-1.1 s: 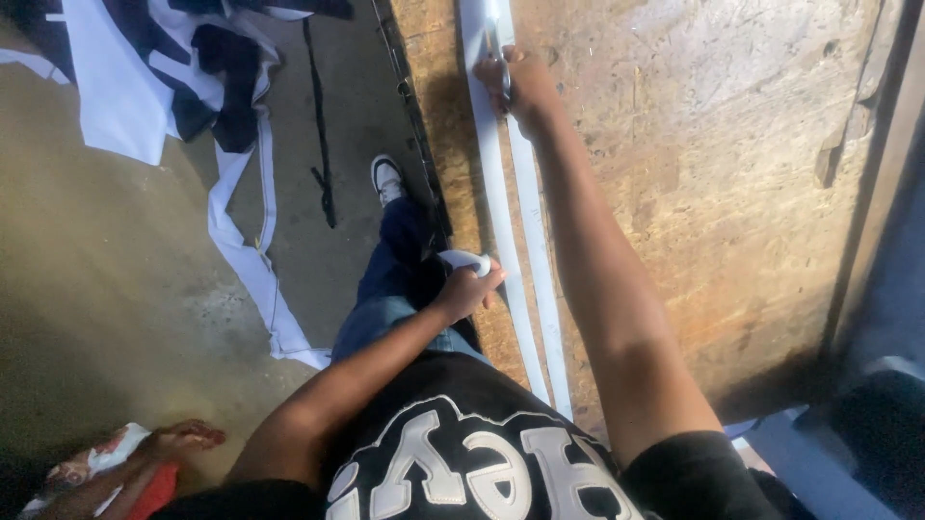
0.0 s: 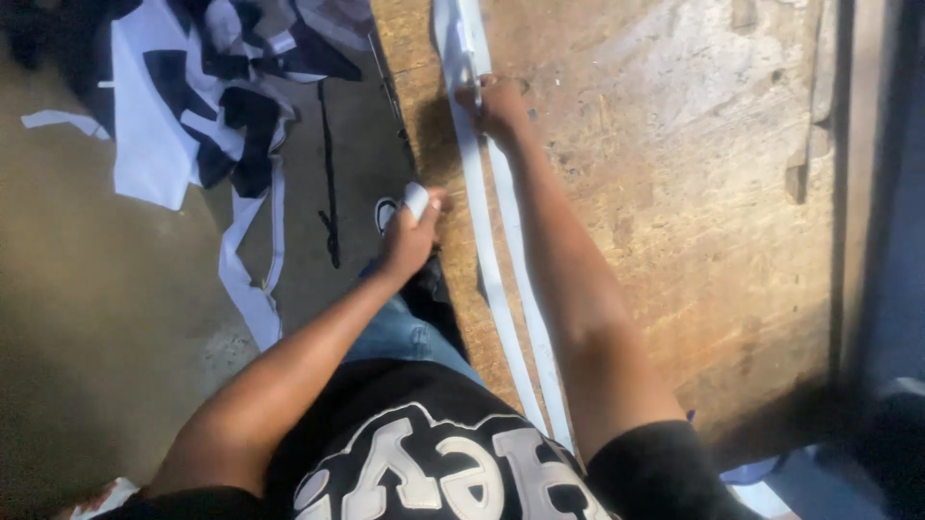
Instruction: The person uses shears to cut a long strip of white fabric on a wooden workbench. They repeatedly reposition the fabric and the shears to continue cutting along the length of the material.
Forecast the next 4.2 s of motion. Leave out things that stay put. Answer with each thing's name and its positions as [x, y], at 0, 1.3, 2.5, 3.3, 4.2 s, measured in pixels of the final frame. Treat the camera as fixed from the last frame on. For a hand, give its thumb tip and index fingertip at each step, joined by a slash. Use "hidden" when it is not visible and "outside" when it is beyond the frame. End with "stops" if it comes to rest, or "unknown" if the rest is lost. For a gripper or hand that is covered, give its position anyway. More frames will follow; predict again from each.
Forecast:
large metal shears: [471, 65] outside outside outside outside
long white fabric strip: [478, 195] [470, 114] [471, 89] [470, 83] [468, 90]
narrow white fabric band: [416, 201] [407, 75] [410, 61] [409, 64] [411, 78]
left hand: [434, 202]/[445, 195] [457, 94]/[466, 84] [457, 81]/[463, 51] [480, 85]/[477, 69] [457, 95]/[483, 73]
right hand: [463, 95]/[463, 102] [465, 74]/[475, 81] [453, 35]/[462, 48] [446, 18]/[454, 28] outside

